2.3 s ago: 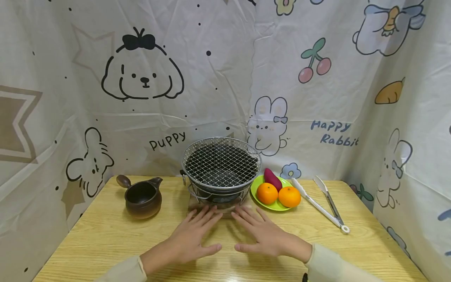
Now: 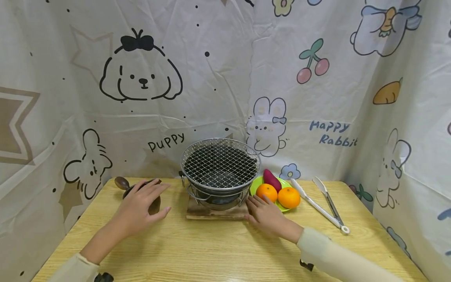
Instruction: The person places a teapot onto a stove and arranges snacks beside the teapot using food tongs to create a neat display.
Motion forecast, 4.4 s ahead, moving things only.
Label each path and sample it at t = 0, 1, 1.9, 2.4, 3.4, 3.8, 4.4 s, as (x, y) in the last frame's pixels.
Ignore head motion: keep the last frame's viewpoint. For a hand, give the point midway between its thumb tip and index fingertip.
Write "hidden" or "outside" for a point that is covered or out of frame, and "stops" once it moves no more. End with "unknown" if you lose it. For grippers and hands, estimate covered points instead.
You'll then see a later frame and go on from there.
left hand: (172, 195) (145, 184) (130, 180) (130, 178) (133, 183) (130, 184) (129, 189)

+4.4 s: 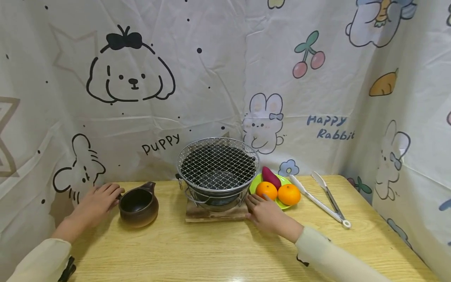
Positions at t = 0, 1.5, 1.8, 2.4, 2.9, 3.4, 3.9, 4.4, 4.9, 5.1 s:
dark brown clay teapot with side handle: (139, 207) (141, 205) (142, 204) (147, 199) (148, 198) (149, 198) (151, 196) (153, 188) (151, 175) (148, 171)
left hand: (124, 194) (122, 202) (122, 203) (126, 201) (126, 200) (126, 201) (128, 201) (130, 195) (126, 184) (122, 181)

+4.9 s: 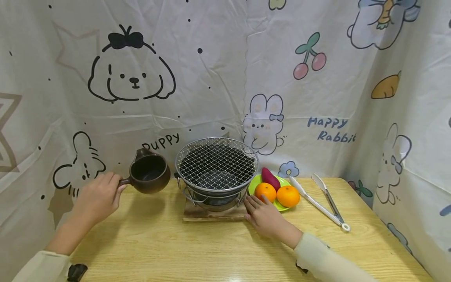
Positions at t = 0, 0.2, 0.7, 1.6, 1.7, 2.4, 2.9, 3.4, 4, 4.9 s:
dark brown clay teapot with side handle: (149, 173) (146, 169) (139, 160) (150, 151) (151, 151) (155, 145) (162, 142) (169, 139) (177, 136) (188, 122)
left hand: (124, 182) (120, 179) (112, 176) (122, 161) (123, 160) (126, 153) (133, 151) (139, 148) (147, 142) (157, 126)

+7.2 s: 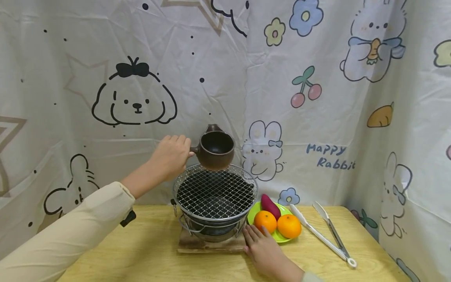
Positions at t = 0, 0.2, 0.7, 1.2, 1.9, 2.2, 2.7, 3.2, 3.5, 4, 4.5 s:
dark brown clay teapot with side handle: (216, 150) (217, 150) (222, 154) (223, 153) (224, 158) (221, 159) (215, 160) (212, 161) stops
left hand: (190, 152) (192, 153) (197, 154) (199, 155) (201, 159) (198, 161) (192, 161) stops

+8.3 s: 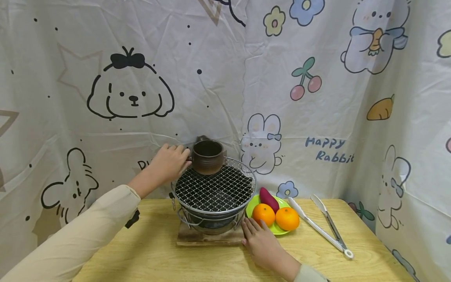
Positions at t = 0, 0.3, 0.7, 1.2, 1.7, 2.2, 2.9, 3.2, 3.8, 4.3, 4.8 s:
left hand: (188, 159) (188, 159) (189, 158) (191, 159) (191, 155) (182, 159) (172, 193) (174, 206) (184, 213) (184, 214) (183, 220)

